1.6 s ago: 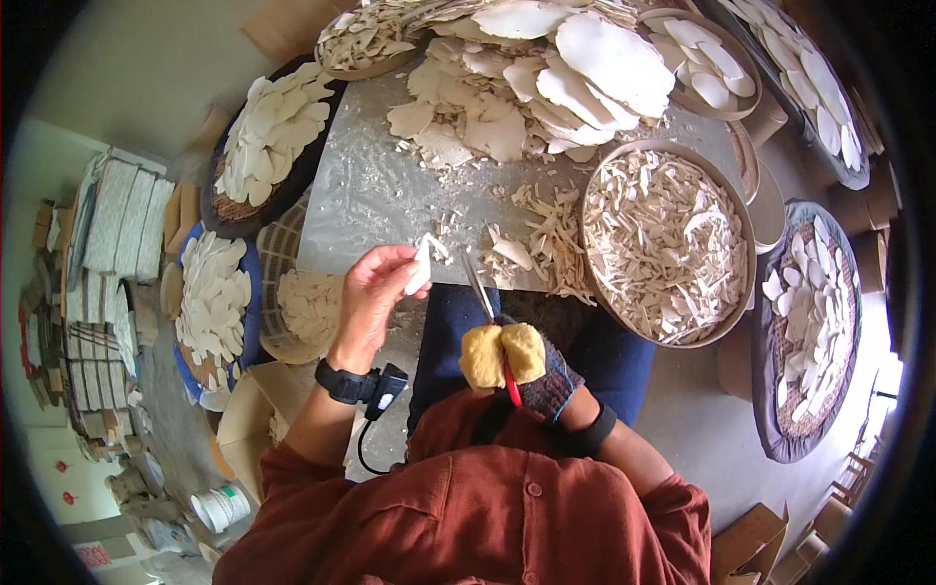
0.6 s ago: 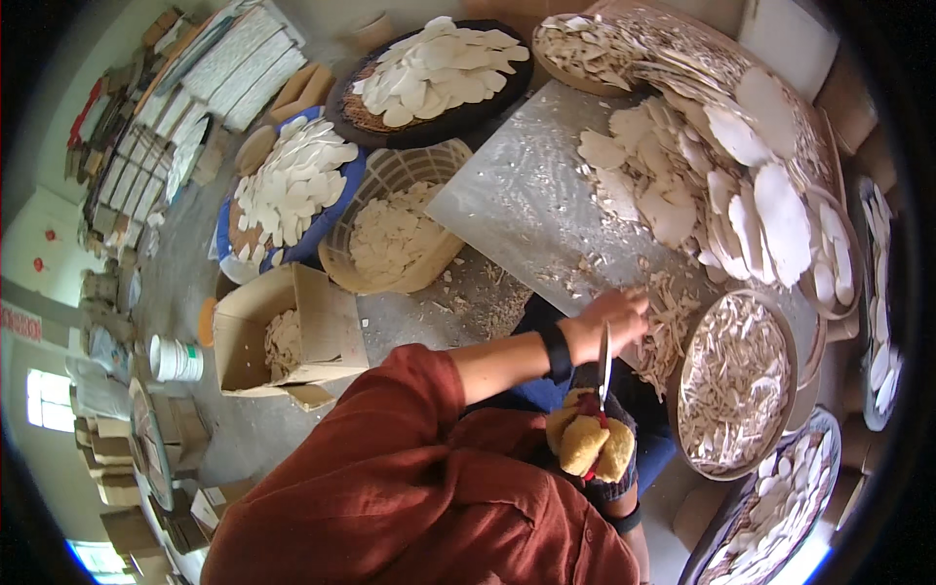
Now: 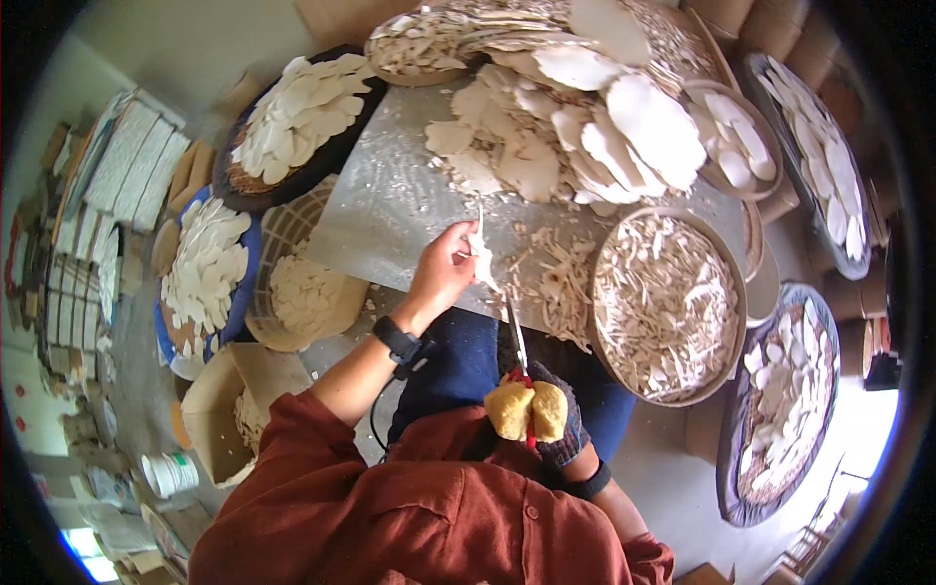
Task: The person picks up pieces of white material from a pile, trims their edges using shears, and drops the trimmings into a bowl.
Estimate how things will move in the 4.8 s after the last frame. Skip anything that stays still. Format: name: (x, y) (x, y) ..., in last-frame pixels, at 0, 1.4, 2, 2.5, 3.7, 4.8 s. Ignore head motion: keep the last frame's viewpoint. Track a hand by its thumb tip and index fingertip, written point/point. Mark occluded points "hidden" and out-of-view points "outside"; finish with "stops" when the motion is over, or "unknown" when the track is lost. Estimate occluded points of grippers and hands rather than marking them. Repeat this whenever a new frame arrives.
shears with yellow padded red handles: (524, 382) (536, 352) (524, 359) (502, 366) (536, 366) (541, 344)
small white scrap: (481, 259) (534, 288) (513, 296) hidden hidden hidden
left hand: (476, 257)/(480, 229) (531, 292)/(536, 261) (506, 294)/(510, 274) (449, 190)/(459, 167) (510, 231)/(511, 217) (518, 283)/(508, 236)
right hand: (509, 404)/(509, 385) (518, 371)/(511, 349) (496, 400)/(506, 375) (492, 402)/(493, 379) (524, 384)/(510, 368) (514, 370)/(507, 348)

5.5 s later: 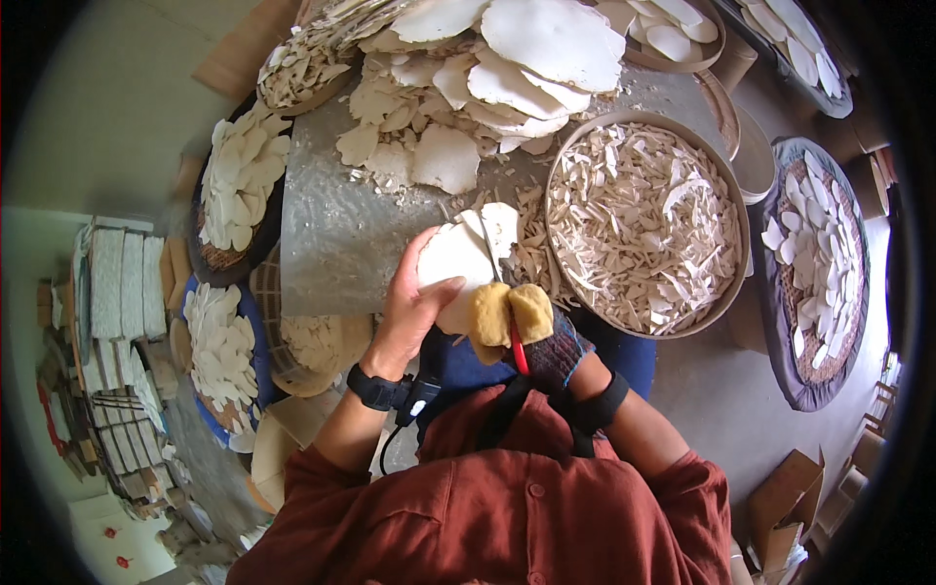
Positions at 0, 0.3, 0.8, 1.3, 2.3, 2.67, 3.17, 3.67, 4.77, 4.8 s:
shears with yellow padded red handles: (503, 291) (513, 304) (528, 326) (530, 323) (518, 324) (524, 322) (526, 318) (532, 324) (529, 333) (528, 336)
oval white slice: (464, 266) (450, 283) (436, 280) (460, 283) (440, 250) (457, 259) (473, 267) (484, 275) (458, 297) (454, 299)
left hand: (461, 279)/(442, 231) (437, 278)/(435, 242) (400, 300)/(416, 284) (438, 300)/(415, 252) (448, 258)/(417, 234) (466, 266)/(443, 235) (472, 271)/(453, 231) (475, 285)/(462, 239) (452, 288)/(460, 267) (448, 287)/(456, 267)
right hand: (485, 345)/(485, 319) (489, 331)/(486, 310) (532, 339)/(513, 338) (540, 327)/(511, 325) (497, 357)/(487, 339) (509, 356)/(497, 335) (517, 341)/(499, 333) (527, 343)/(507, 334) (519, 359)/(511, 348) (518, 362)/(512, 350)

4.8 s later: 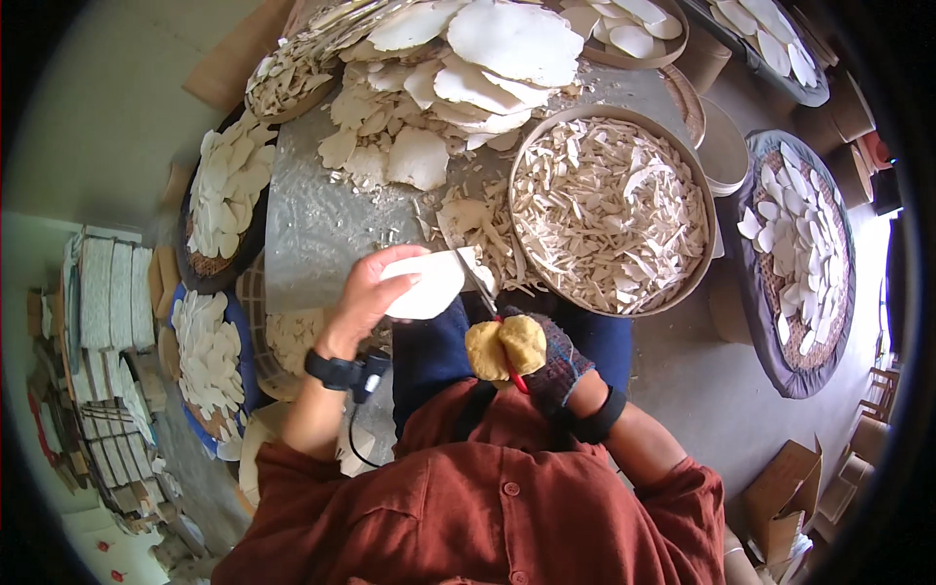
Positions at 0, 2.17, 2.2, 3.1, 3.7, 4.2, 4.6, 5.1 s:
shears with yellow padded red handles: (499, 322) (579, 313) (576, 313) (557, 330) (547, 335) (540, 321) (536, 306) (530, 312)
large white slice with a brown spot: hidden hidden hidden (382, 203) (375, 241) (398, 245) (457, 272) (433, 260)
left hand: (418, 274)/(426, 255) (358, 42)/(359, 29) (356, 41)/(358, 28) (343, 220)/(339, 210) (329, 276)/(343, 261) (348, 275)/(310, 237) (399, 297)/(372, 259) (404, 275)/(354, 230)
right hand: (489, 347)/(484, 337) (578, 320)/(563, 311) (577, 320)/(562, 312) (558, 360)/(541, 342) (534, 358)/(530, 337) (526, 354)/(514, 341) (540, 329)/(518, 308) (504, 352)/(500, 332)

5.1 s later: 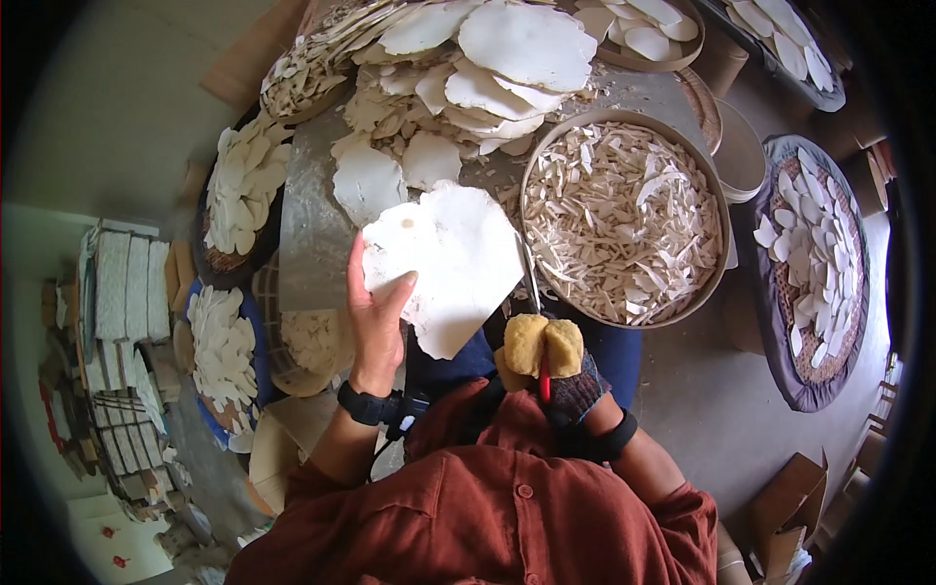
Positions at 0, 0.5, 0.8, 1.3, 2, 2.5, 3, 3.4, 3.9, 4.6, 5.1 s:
shears with yellow padded red handles: (540, 319) (535, 325) (535, 320) (532, 323) (542, 321) (549, 294) (503, 392) (496, 404) (490, 392) (550, 338) (540, 300)
large white slice with a brown spot: (443, 266) (444, 269) (443, 279) (441, 284) (452, 290) (476, 241) (457, 230) (457, 230) (436, 191) (414, 223) (440, 233)
left hand: (414, 281)/(365, 234) (407, 274)/(376, 222) (405, 279)/(380, 223) (405, 280)/(388, 220) (419, 280)/(419, 215) (473, 281)/(462, 213) (527, 282)/(515, 274) (501, 309)/(490, 250) (413, 238)/(420, 194) (381, 265)/(370, 234) (422, 280)/(393, 253)
right hand: (513, 358)/(510, 338) (517, 362)/(503, 345) (515, 351)/(502, 342) (522, 350)/(504, 341) (529, 351)/(518, 338) (527, 344)/(522, 317) (501, 403)/(496, 390) (490, 414)/(487, 395) (491, 417)/(488, 396) (533, 373)/(524, 352) (535, 323)/(516, 311)

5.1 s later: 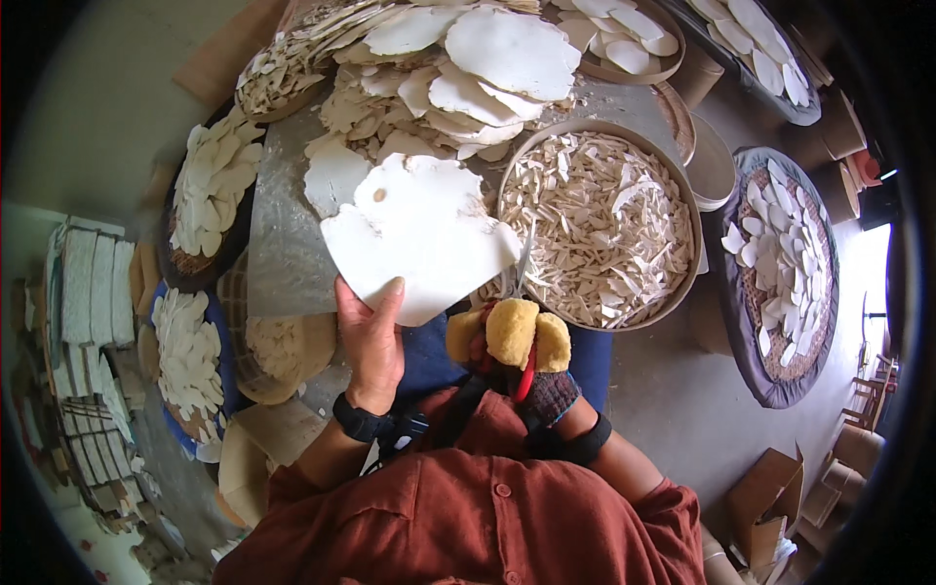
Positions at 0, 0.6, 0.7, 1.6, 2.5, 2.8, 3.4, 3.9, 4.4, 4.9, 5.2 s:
shears with yellow padded red handles: (515, 304) (497, 337) (495, 343) (500, 350) (487, 335) (481, 333) (487, 292) (499, 327) (502, 318) (498, 326) (478, 327)
large white slice with a brown spot: (418, 237) (407, 235) (406, 238) (423, 248) (362, 263) (375, 259) (373, 238) (379, 263) (413, 279) (415, 277) (391, 262)
left hand: (400, 284)/(369, 256) (374, 255)/(349, 203) (373, 256)/(351, 204) (386, 266)/(379, 221) (314, 239)/(315, 259) (330, 241)/(330, 262) (333, 230)/(338, 210) (340, 278)/(338, 248) (380, 313)/(369, 271) (381, 306)/(367, 265) (370, 280)/(336, 242)
right hand: (510, 327)/(491, 315) (513, 344)/(483, 333) (496, 378)/(474, 351) (492, 392)/(482, 367) (484, 362)/(459, 348) (498, 334)/(466, 340) (489, 321)/(466, 320) (509, 343)/(483, 339) (507, 336)/(478, 324) (502, 340)/(476, 335) (479, 354)/(458, 347)

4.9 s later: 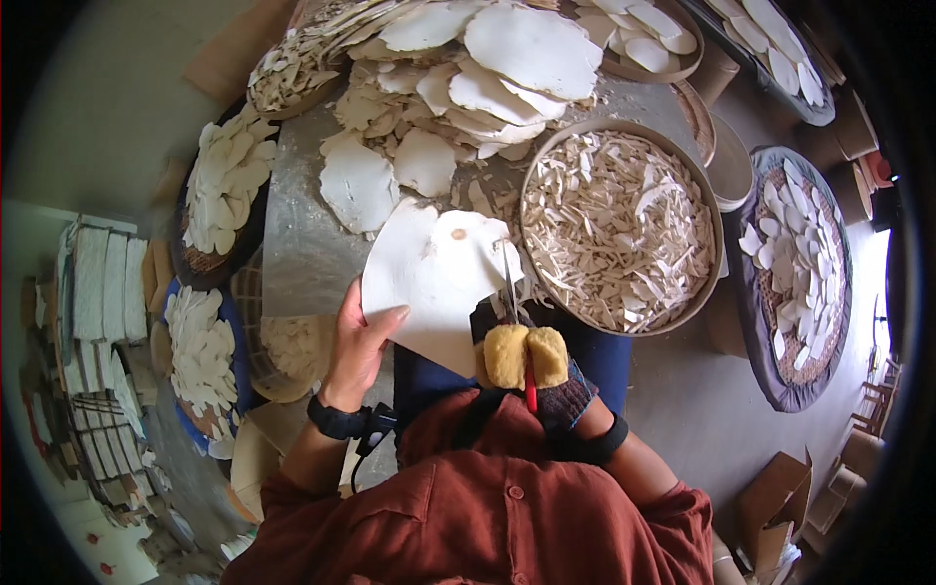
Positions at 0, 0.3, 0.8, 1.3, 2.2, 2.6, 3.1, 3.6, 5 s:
shears with yellow padded red handles: (519, 329) (499, 330) (492, 332) (488, 327) (499, 351) (474, 337) (494, 295) (475, 327) (468, 314)
large white slice with a brown spot: (436, 279) (411, 263) (411, 262) (415, 265) (342, 217) (377, 242) (381, 229) (387, 247) (393, 242)
left hand: (401, 308)/(386, 266) (390, 282)/(354, 243) (389, 274)/(365, 227) (390, 274)/(374, 222) (314, 235)/(314, 238) (354, 252)/(355, 264) (350, 239)/(351, 229) (360, 249)/(340, 211) (367, 246)/(354, 207)
right hand: (523, 343)/(497, 338) (500, 358)/(479, 351) (490, 359)/(470, 351) (494, 351)/(472, 345) (508, 356)/(491, 353) (481, 335)/(457, 338) (487, 330)/(467, 314) (474, 351)/(465, 341) (473, 363)/(450, 332)

